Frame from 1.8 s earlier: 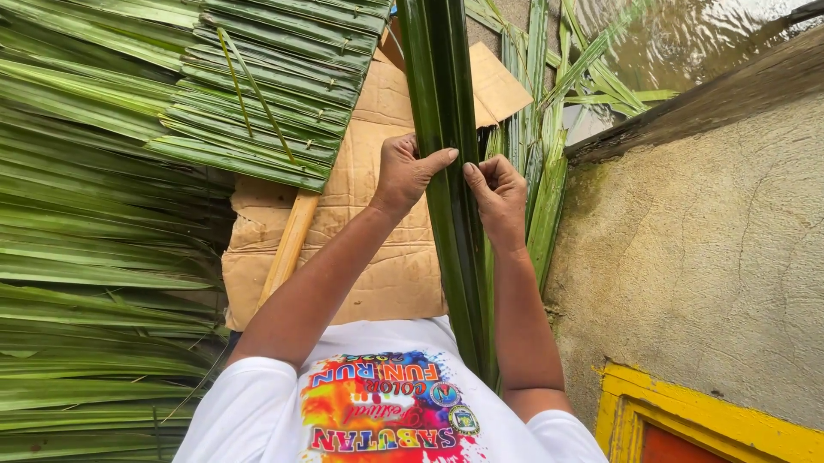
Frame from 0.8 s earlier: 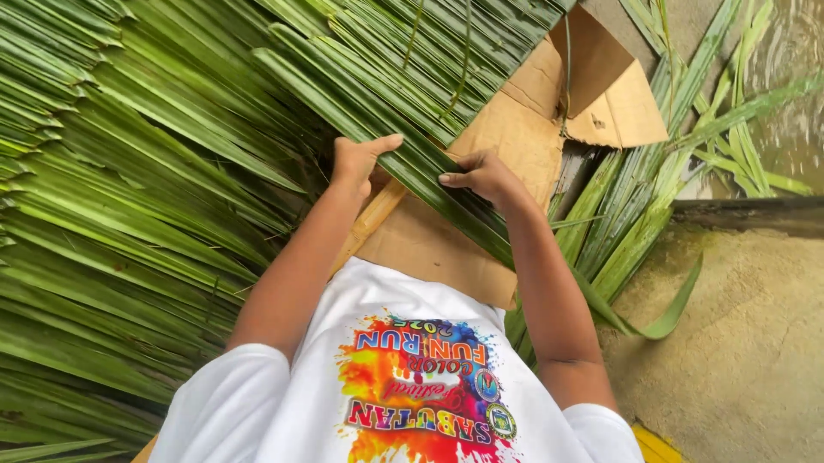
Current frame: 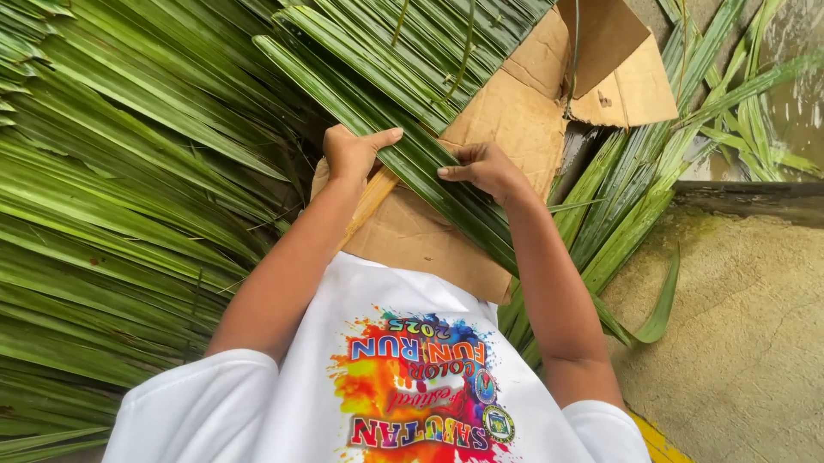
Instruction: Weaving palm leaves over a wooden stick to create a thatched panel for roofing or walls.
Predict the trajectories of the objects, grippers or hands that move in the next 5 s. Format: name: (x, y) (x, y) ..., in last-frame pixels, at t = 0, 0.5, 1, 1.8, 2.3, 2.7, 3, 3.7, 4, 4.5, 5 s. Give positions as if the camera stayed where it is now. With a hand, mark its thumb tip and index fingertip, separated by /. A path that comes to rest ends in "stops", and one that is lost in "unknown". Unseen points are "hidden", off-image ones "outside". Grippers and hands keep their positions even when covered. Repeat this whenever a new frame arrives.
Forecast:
long green palm leaves: (418, 161) (415, 156) (413, 157) (412, 152) (418, 140) (430, 141) (429, 139) (431, 146) (432, 145) (442, 154) (440, 152)
palm thatch panel on bamboo stick: (431, 51) (431, 51) (431, 51) (438, 30) (439, 19) (455, 16) (442, 33) (438, 38) (450, 27) (432, 51) (434, 51)
left hand: (391, 131)/(356, 138) (393, 128)/(359, 136) (387, 126)/(364, 133) (393, 189)/(383, 167) (383, 92)/(379, 132) (410, 111)/(395, 134) (412, 94)/(411, 110) (427, 106)/(415, 114) (426, 114)/(415, 118) (418, 119)/(407, 118) (423, 116)/(413, 114)
right hand: (436, 172)/(443, 167) (424, 155)/(441, 158) (426, 154)/(437, 150) (425, 150)/(438, 142) (441, 135)/(451, 130) (448, 137)/(459, 132) (444, 135)/(458, 130) (445, 142)/(460, 145) (447, 145)/(460, 146) (480, 143)/(485, 126) (465, 181)/(476, 158)

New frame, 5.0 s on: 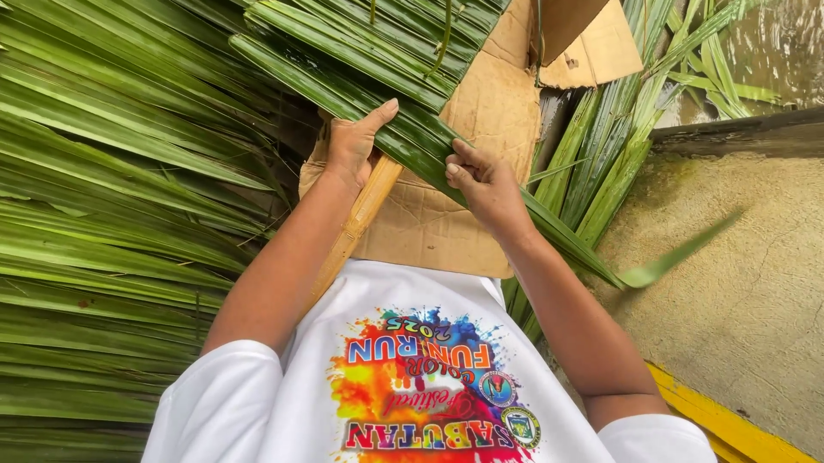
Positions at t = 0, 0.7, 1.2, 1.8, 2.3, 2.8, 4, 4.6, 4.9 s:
long green palm leaves: (418, 141) (399, 131) (376, 112) (372, 80) (339, 87) (343, 79) (351, 78) (345, 72) (344, 63)
palm thatch panel on bamboo stick: (397, 39) (387, 38) (378, 26) outside outside outside outside outside outside
left hand: (396, 107)/(385, 106) (404, 98)/(393, 109) (346, 84)/(339, 120) (385, 120)/(363, 78) (344, 116)/(366, 134) (401, 78)/(360, 101) (400, 74)/(347, 102) (391, 72)/(340, 102) (394, 66)/(344, 96)
right hand: (449, 168)/(456, 143) (407, 128)/(421, 127) (392, 101)/(406, 104) (421, 87)/(431, 81) (404, 99)/(412, 92) (404, 98)/(415, 91) (420, 140)/(453, 103) (419, 141)/(456, 57) (421, 135)/(450, 56)

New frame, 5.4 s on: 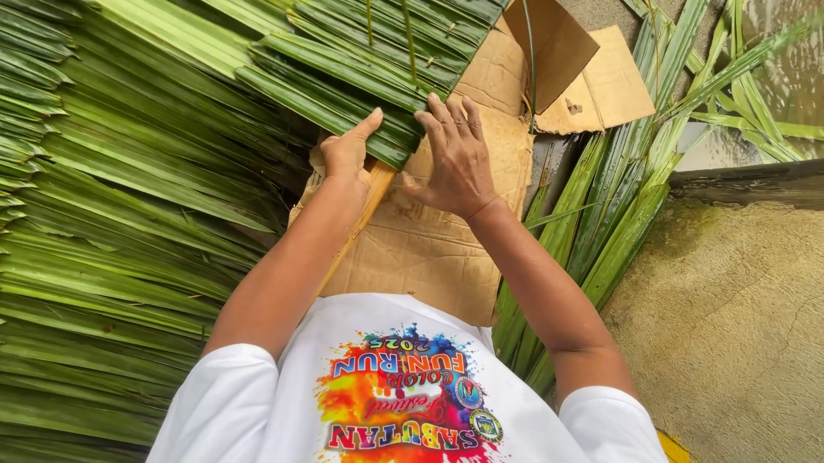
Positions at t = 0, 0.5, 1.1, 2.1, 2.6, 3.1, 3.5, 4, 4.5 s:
long green palm leaves: (341, 109) (316, 124) (318, 127) (324, 126) (324, 119) (328, 127) (322, 123) (333, 134) (334, 133)
palm thatch panel on bamboo stick: (386, 49) (367, 48) (372, 54) (372, 56) (372, 52) (374, 55) (369, 48) (386, 56) (383, 59)
left hand: (385, 109)/(344, 136) (358, 120)/(316, 145) (364, 128)/(332, 157) (390, 113)/(354, 141) (397, 114)/(364, 141) (384, 116)/(348, 146) (372, 118)/(338, 146) (392, 119)/(344, 152) (378, 122)/(342, 156)
right hand: (410, 173)/(418, 111) (434, 96)/(414, 54) (410, 142)/(419, 124) (384, 190)/(380, 180) (391, 184)/(396, 173) (407, 144)/(407, 133) (419, 136)/(406, 138) (419, 143)/(405, 141) (418, 173)/(419, 159)

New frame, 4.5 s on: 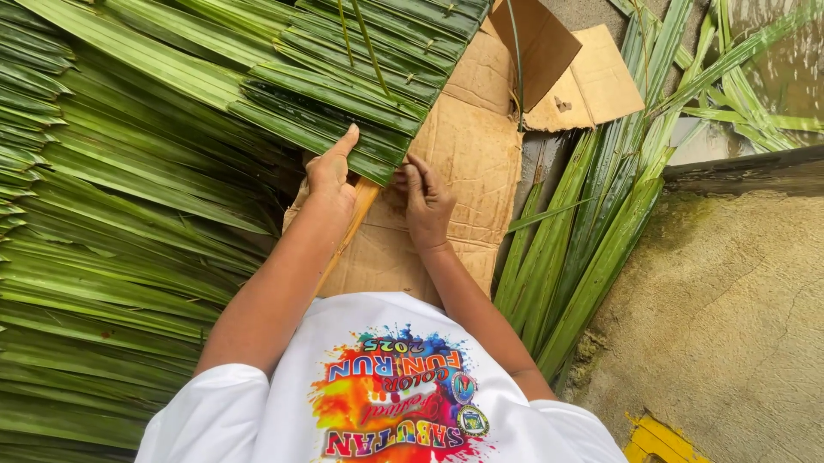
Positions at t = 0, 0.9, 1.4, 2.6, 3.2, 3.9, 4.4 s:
long green palm leaves: (324, 129) (322, 121) (318, 113) (316, 104) (315, 106) (313, 102) (313, 97)
palm thatch panel on bamboo stick: (371, 54) (371, 50) (371, 48) (366, 43) (361, 48) (359, 42) (365, 27)
left hand: (367, 115)/(334, 152) (357, 115)/(335, 147) (379, 113)/(349, 144) (387, 105)/(349, 134) (378, 125)/(347, 135) (368, 102)/(330, 127) (359, 83)/(314, 121)
right hand: (408, 165)/(410, 151) (413, 142)/(417, 91) (417, 139)/(413, 98) (393, 166)/(410, 104) (404, 145)/(424, 108) (385, 122)/(395, 131) (381, 100)/(390, 105)

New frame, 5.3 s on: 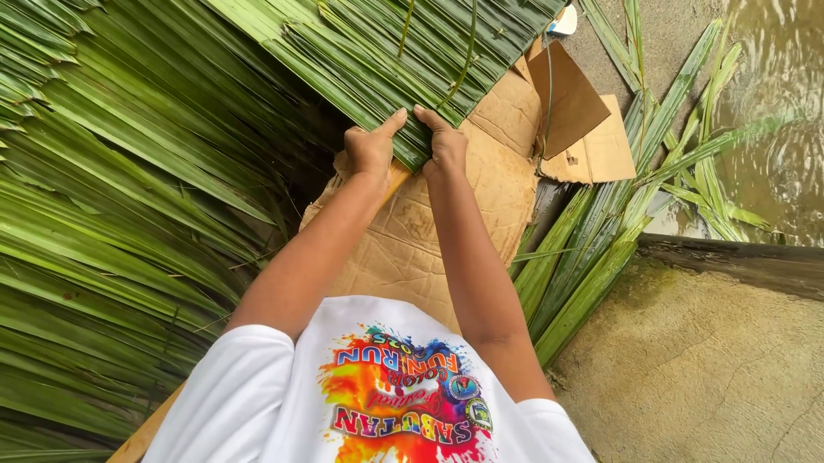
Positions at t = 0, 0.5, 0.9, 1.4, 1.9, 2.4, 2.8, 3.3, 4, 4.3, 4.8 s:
palm thatch panel on bamboo stick: (425, 58) (427, 55) (427, 51) (430, 50) (426, 57) (434, 65) (438, 62) (446, 52) (455, 38) (447, 37) (438, 52)
thin green stitching strip: (469, 54) (469, 54) (469, 54) (469, 54) (469, 54) (469, 54) (469, 54) (469, 54) (406, 20) (400, 7) (465, 92)
left hand: (412, 110)/(367, 134) (410, 113)/(361, 134) (407, 95)/(370, 120) (434, 103)/(377, 117) (431, 114)/(371, 130) (429, 117)/(384, 131) (426, 117)/(389, 129) (425, 118)/(390, 134) (421, 119)/(381, 139) (421, 118)/(373, 140) (420, 114)/(385, 131)
right hand: (397, 96)/(424, 115) (407, 96)/(424, 120) (406, 97)/(423, 122) (417, 96)/(430, 116) (485, 106)/(487, 106) (422, 139)/(432, 140) (411, 138)/(426, 151) (431, 114)/(455, 123) (412, 54)/(415, 41) (404, 45)/(409, 47) (461, 121)/(467, 121)

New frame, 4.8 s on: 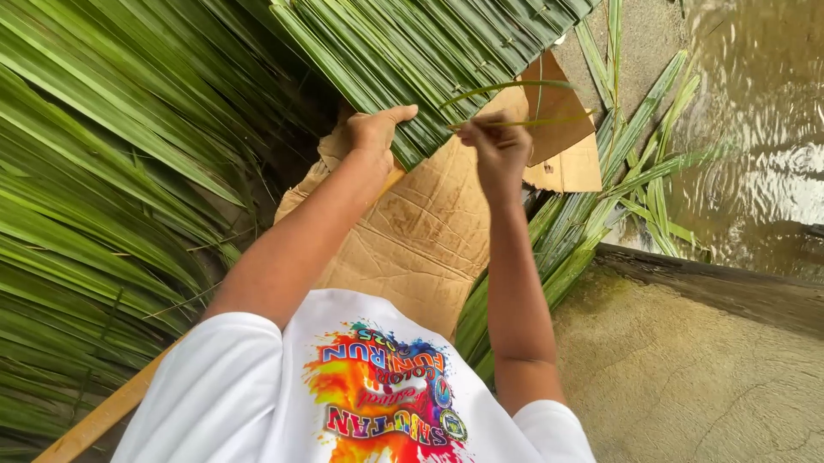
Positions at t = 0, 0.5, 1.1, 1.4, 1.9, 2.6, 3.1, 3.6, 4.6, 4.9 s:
long green palm leaves: (354, 84) (351, 81) (352, 79) (354, 82) (377, 84) (387, 83) (391, 93) (387, 96) stops
palm thatch panel on bamboo stick: (444, 45) (442, 41) (443, 40) (453, 44) (465, 44) (460, 53) (468, 64) (464, 69) stops
thin green stitching strip: (509, 103) (496, 105) (434, 103) (465, 87) (533, 77) (482, 73) (478, 89) (474, 92) (479, 94) (489, 107)
left hand: (420, 108)/(378, 120) (419, 113)/(383, 121) (418, 116)/(388, 123) (429, 113)/(394, 121) (452, 106)/(363, 112) (473, 97)/(425, 113) (465, 112)/(411, 131) (449, 119)/(410, 139) (450, 119)/(414, 135) (457, 132)/(424, 145)
right hand: (464, 121)/(469, 122) (441, 112)/(444, 115) (434, 114)/(438, 119) (436, 109)/(446, 116) (467, 146)/(472, 131) (447, 139)/(445, 146) (436, 141)/(442, 151) (432, 146)/(438, 156) (429, 155)/(433, 165) (429, 154)/(431, 165)

